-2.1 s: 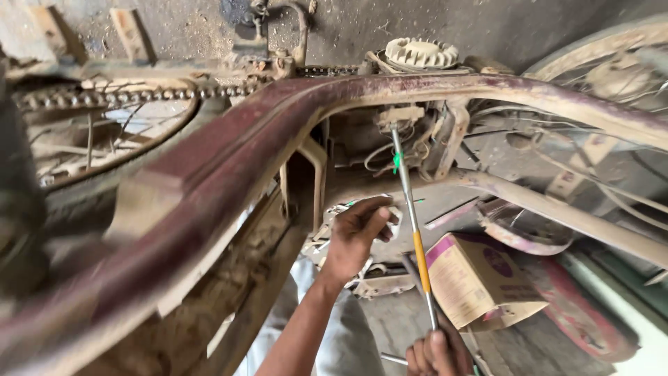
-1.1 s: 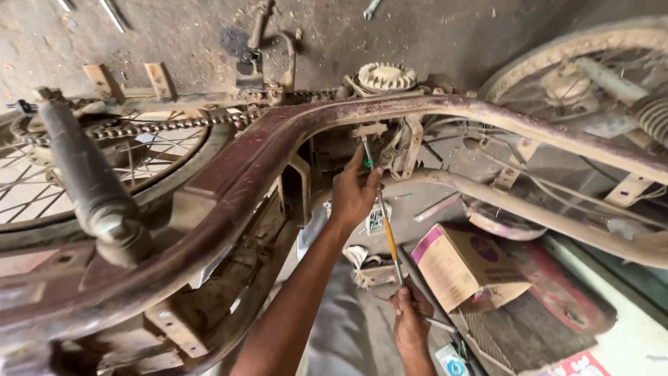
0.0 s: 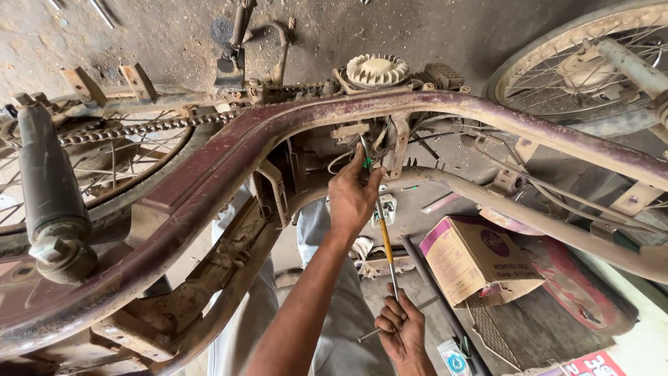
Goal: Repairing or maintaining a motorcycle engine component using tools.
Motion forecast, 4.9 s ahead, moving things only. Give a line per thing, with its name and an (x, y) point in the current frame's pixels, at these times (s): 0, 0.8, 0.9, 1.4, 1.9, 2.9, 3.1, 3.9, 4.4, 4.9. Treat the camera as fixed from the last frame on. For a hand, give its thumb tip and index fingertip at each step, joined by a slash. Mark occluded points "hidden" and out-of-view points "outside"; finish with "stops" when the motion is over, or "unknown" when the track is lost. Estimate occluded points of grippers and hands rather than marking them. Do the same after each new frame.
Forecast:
T-handle socket wrench with yellow sleeve and green tape: (386, 240) (393, 238) (396, 239) (395, 239) (394, 234) (400, 231) (391, 236) (386, 244) (395, 253) (392, 248)
left hand: (381, 170)/(356, 146) (379, 165)/(355, 141) (379, 165)/(354, 141) (379, 164)/(355, 141) (377, 161)/(355, 142) (373, 159)/(353, 141) (369, 159)/(353, 140) (365, 188)/(375, 192) (372, 188)/(387, 205) (368, 177)/(382, 189)
right hand: (403, 293)/(391, 287) (415, 288)/(417, 297) (416, 288)/(416, 292) (415, 289)/(413, 289) (413, 278)/(408, 277) (423, 280)/(411, 273) (409, 287)/(398, 279) (392, 289)/(401, 276) (394, 315)/(405, 296) (396, 309)/(395, 295)

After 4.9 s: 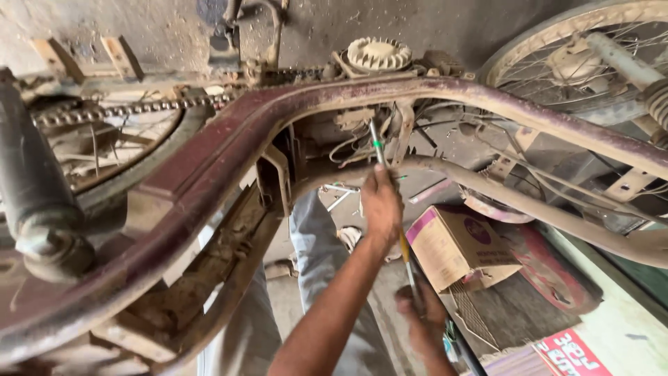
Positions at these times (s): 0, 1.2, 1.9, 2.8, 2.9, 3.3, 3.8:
T-handle socket wrench with yellow sleeve and green tape: (401, 236) (442, 233) (441, 204) (441, 192) (445, 188) (443, 183) (431, 192)
left hand: (377, 163)/(390, 176) (396, 145)/(404, 142) (403, 136)/(405, 138) (399, 131)/(398, 133) (396, 131)/(395, 132) (397, 126)/(391, 130) (428, 221)/(425, 182)
right hand: (404, 297)/(402, 283) (476, 308)/(485, 286) (489, 283)/(489, 254) (495, 270)/(494, 242) (504, 266)/(500, 240) (496, 267)/(491, 229) (480, 276)/(468, 237)

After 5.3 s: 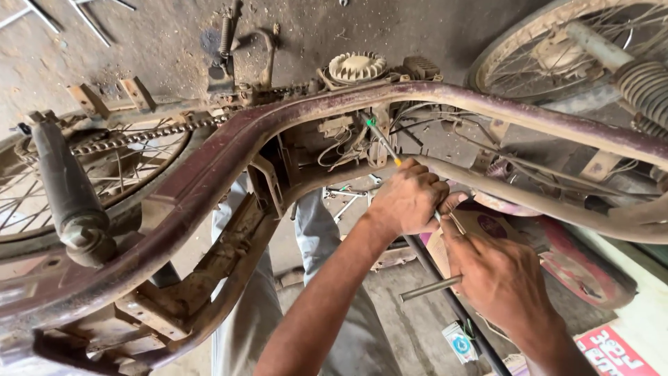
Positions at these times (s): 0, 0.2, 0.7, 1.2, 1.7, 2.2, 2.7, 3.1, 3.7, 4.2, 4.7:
T-handle socket wrench with yellow sleeve and green tape: (407, 174) (406, 175) (390, 180) (402, 177) (401, 184) (413, 176) (411, 165) (407, 165) (421, 168) (416, 155) (416, 165)
left hand: (464, 202)/(438, 202) (461, 203)/(436, 201) (435, 206)/(412, 206) (443, 209)/(423, 204) (447, 213)/(421, 211) (447, 214)/(437, 206) (459, 188)/(431, 196) (456, 180)/(435, 185) (462, 188)/(441, 191) (438, 193)/(421, 193) (432, 240)/(423, 204)
right hand: (463, 252)/(447, 221) (461, 247)/(447, 220) (420, 258)/(413, 215) (449, 258)/(438, 214) (439, 254)/(431, 220) (455, 264)/(445, 211) (456, 227)/(439, 198) (451, 218)/(434, 195) (520, 260)/(497, 255) (438, 210)/(437, 213) (448, 228)/(441, 227)

